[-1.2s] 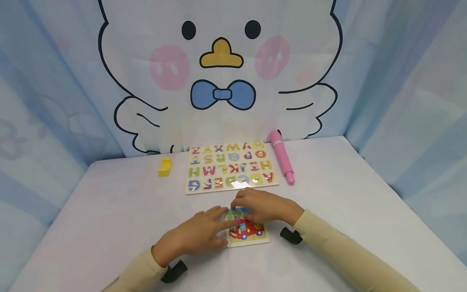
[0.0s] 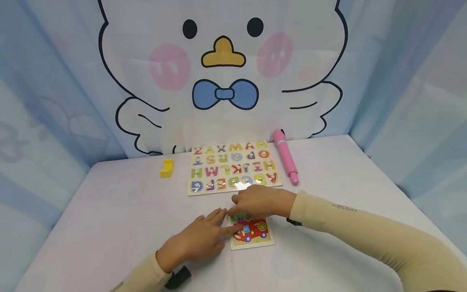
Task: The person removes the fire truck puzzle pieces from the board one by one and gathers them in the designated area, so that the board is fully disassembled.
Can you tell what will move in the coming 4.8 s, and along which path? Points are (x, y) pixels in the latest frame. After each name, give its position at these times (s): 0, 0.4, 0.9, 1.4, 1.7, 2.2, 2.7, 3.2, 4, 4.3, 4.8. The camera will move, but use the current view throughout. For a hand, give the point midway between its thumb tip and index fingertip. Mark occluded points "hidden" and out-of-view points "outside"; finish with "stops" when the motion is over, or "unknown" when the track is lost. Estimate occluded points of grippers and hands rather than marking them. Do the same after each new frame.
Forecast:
puzzle piece with green tree: (236, 218) (236, 218) (236, 218) (236, 218) (236, 218) (237, 218) (238, 215) (254, 202) (273, 207) stops
right hand: (239, 219) (238, 217) (239, 219) (239, 219) (239, 220) (238, 219) (236, 217) (252, 202) (271, 203) (272, 203) (267, 203)

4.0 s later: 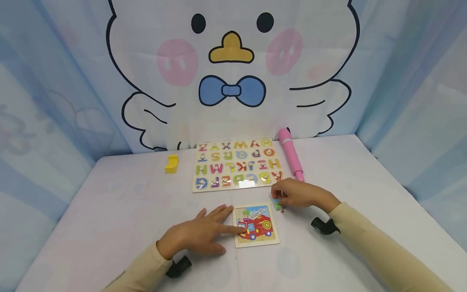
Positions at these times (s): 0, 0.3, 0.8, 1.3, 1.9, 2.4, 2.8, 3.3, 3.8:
right hand: (277, 202) (277, 202) (272, 201) (250, 215) (249, 214) stops

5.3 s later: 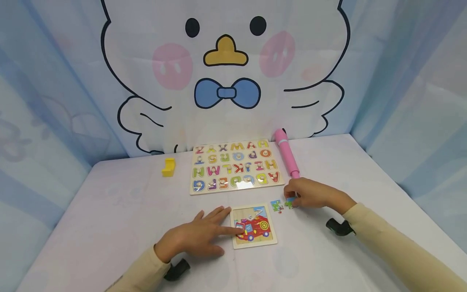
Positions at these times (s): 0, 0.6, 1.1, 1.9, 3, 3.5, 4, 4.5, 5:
puzzle piece with sky and ladder tip: (260, 212) (260, 212) (260, 212) (260, 212) (260, 209) (260, 208) (262, 207) (281, 193) (306, 197)
right hand: (290, 203) (289, 202) (267, 208) (258, 215) (258, 212) (258, 212) (259, 211) (278, 197) (307, 200)

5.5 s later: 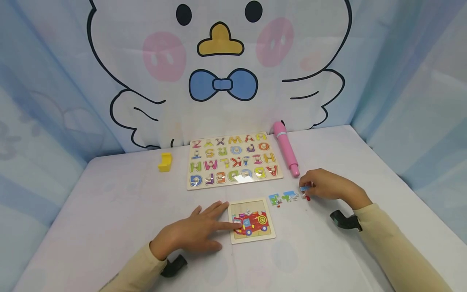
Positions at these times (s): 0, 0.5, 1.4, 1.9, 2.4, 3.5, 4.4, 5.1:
puzzle piece with truck windshield: (237, 221) (237, 221) (237, 221) (237, 221) (237, 221) (237, 221) (283, 209) (282, 216)
right hand: (303, 193) (301, 193) (265, 199) (239, 221) (239, 221) (237, 220) (284, 210) (281, 214)

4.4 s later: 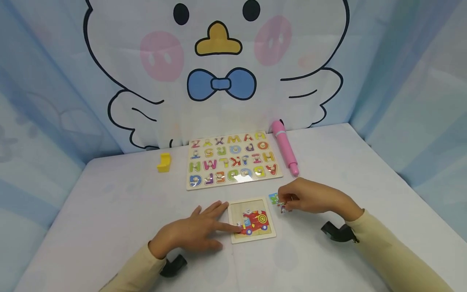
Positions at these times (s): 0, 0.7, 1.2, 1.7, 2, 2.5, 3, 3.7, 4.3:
right hand: (284, 209) (281, 213) (279, 211) (279, 211) (279, 211) (252, 216) (248, 220) (247, 217) (247, 216)

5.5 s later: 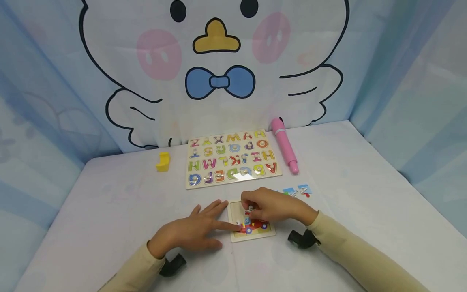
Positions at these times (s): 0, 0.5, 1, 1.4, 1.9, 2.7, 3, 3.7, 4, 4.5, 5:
puzzle piece with red truck middle: (250, 213) (252, 209) (293, 201) (297, 209) (298, 210) (298, 211) (298, 214) hidden hidden hidden hidden
right hand: (249, 214) (253, 206) (291, 197) (293, 205) (292, 206) (293, 204) (283, 202) (257, 218) stops

